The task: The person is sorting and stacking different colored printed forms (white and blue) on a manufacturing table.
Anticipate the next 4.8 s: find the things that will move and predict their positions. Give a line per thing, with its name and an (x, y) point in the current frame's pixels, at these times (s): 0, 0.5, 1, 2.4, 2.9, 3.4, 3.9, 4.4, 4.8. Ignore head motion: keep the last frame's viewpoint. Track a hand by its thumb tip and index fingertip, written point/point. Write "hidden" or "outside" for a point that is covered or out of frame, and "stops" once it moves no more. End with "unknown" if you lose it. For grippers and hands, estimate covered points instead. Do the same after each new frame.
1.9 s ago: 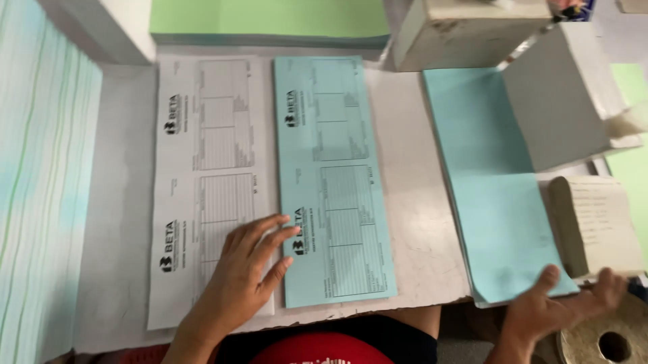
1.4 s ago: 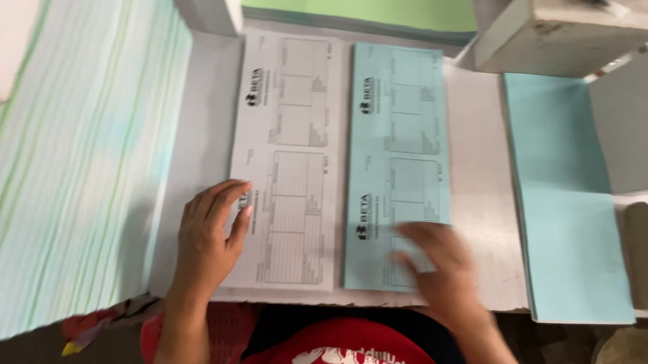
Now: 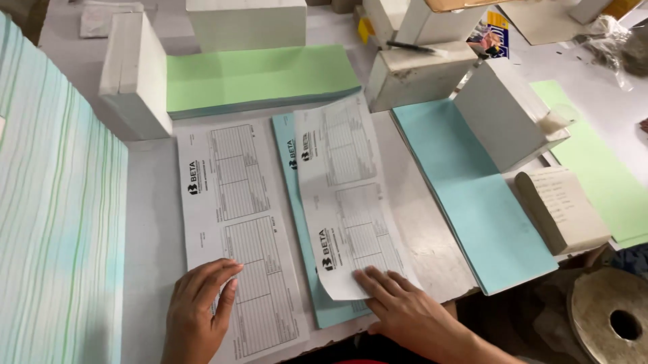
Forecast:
bundle of white and blue forms: (349, 194) (346, 204) (307, 193) (293, 228) (349, 198) (312, 186) (233, 241) (231, 198) (321, 208)
left hand: (234, 283)/(237, 267) (257, 284)/(261, 271) (203, 295)/(190, 281) (252, 326)/(242, 285) (247, 326)/(236, 286) (198, 309)/(194, 270) (169, 320)/(174, 271) (152, 323)/(163, 268) (156, 312)/(163, 264)
right hand: (370, 333)/(372, 305) (372, 313)/(368, 302) (287, 292)/(265, 285) (359, 328)/(355, 312) (388, 326)/(378, 293) (329, 289)/(296, 284) outside/(276, 341) (313, 252)/(295, 223) (373, 328)/(380, 308)

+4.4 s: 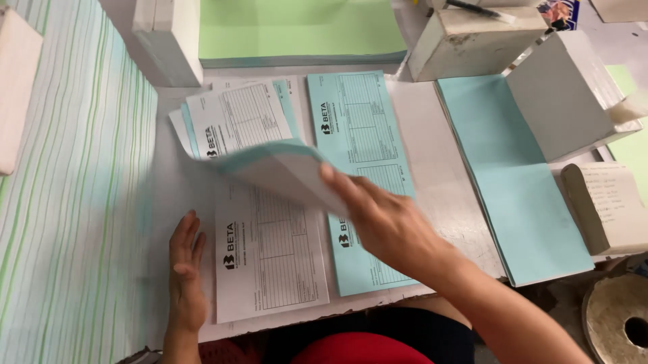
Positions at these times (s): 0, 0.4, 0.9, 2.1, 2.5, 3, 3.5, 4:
bundle of white and blue forms: (261, 152) (349, 175) (376, 189) (262, 192) (266, 193) (316, 210) (375, 184) (376, 181)
left hand: (178, 263)/(188, 215) (181, 254)/(188, 211) (178, 255)/(185, 213) (166, 269)/(179, 218) (163, 262)/(180, 212) (163, 270)/(179, 218) (156, 278)/(173, 222) (162, 278)/(179, 222)
right hand: (340, 217)/(327, 184) (388, 300)/(398, 282) (397, 303)/(400, 297) (276, 324)/(270, 302) (282, 307)/(277, 300) (354, 322)/(347, 316) (407, 304)/(401, 290) (402, 285)/(405, 275)

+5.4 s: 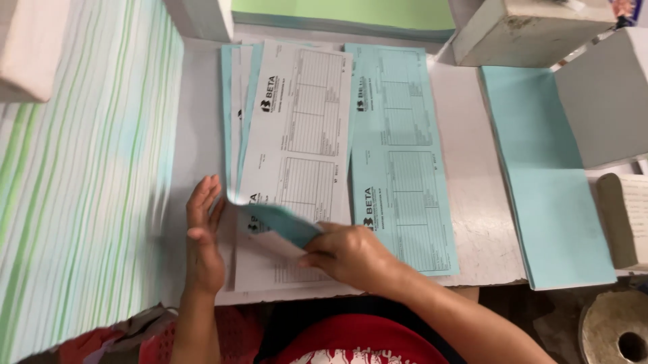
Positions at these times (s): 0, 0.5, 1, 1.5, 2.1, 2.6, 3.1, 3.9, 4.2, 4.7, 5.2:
bundle of white and blue forms: (294, 154) (311, 137) (405, 167) (419, 162) (282, 167) (298, 171) (292, 161) (357, 186) (373, 174) (396, 173) (398, 166)
left hand: (190, 232)/(207, 178) (223, 219)/(211, 178) (238, 215)/(215, 179) (224, 213)/(214, 181) (183, 231)/(198, 175) (179, 235)/(198, 177) (172, 244)/(193, 179) (212, 217)/(207, 179) (209, 218)/(204, 181) (176, 186)/(177, 170) (159, 167)/(169, 164)
right hand: (303, 263)/(308, 255) (372, 194)/(381, 161) (425, 296)/(424, 279) (445, 243)/(451, 226) (307, 295)/(299, 273) (304, 303)/(306, 288) (299, 263)/(307, 252) (406, 305)/(411, 293) (406, 300)/(409, 285) (400, 293)/(406, 287) (407, 284)/(418, 274)

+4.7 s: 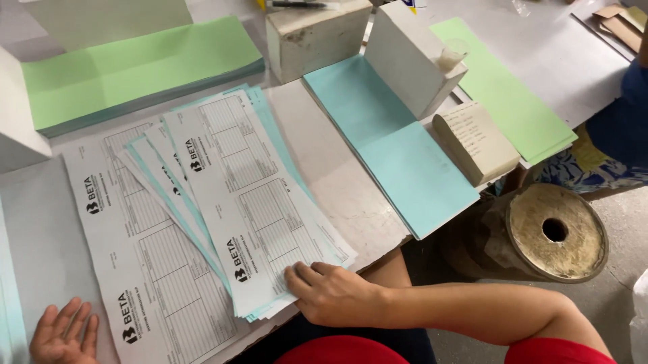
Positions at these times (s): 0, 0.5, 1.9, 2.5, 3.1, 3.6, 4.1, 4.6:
bundle of white and blue forms: (248, 197) (241, 191) (224, 237) (231, 212) (234, 217) (227, 244) (292, 216) (414, 150)
left hand: (56, 326)/(55, 308) (36, 316)/(53, 304) (106, 339)/(13, 284) (122, 315)/(97, 299) (118, 323)/(98, 295) (105, 318)/(92, 292) (151, 249)/(128, 230) (288, 212)/(269, 166)
right hand: (306, 297)/(311, 287) (303, 286)/(309, 272) (365, 227)/(369, 201) (367, 241)/(382, 228) (367, 245)/(374, 238) (368, 250)/(370, 228) (402, 236)/(398, 227) (460, 211)/(461, 208)

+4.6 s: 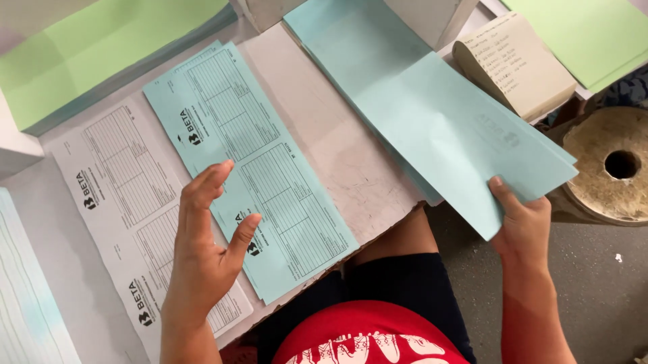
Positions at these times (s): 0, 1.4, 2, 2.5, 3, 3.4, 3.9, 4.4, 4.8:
bundle of white and blue forms: (430, 109) (84, 292) stops
bundle of white and blue forms: (142, 224) (139, 250) (152, 254) (131, 249) (108, 245) (88, 241) (127, 236) (280, 155) (259, 156)
left hand: (259, 216)/(224, 167) (81, 347)/(49, 336) (131, 355)/(117, 337) (200, 351)/(198, 341) (177, 358)/(178, 351) (170, 363)/outside outside (186, 363)/(180, 363) (187, 362)/(183, 360)
right hand: (495, 181)/(498, 174) (223, 352)/(203, 337) (185, 273)/(171, 231) unknown

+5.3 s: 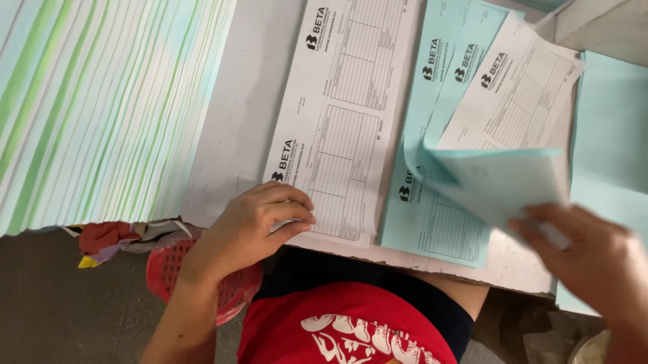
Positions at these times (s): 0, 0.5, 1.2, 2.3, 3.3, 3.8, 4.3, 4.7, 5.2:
bundle of white and blue forms: (496, 147) (393, 107) (418, 134) (482, 133) (421, 165) (472, 144) (509, 133) (399, 108) (445, 142)
left hand: (308, 229)/(305, 225) (305, 237)/(306, 227) (313, 237)/(311, 224) (313, 231)/(309, 226) (324, 244)/(326, 208) (318, 232)/(311, 226) (309, 226)/(323, 218) (308, 222)/(312, 214) (333, 205)/(324, 177)
right hand: (514, 235)/(515, 220) (335, 251)/(335, 230) (439, 266)/(446, 259) (508, 233)/(519, 219) (456, 291)/(469, 277) (439, 281)/(442, 271) (537, 218)/(550, 191) (341, 236)/(346, 220) (445, 280)/(460, 275)

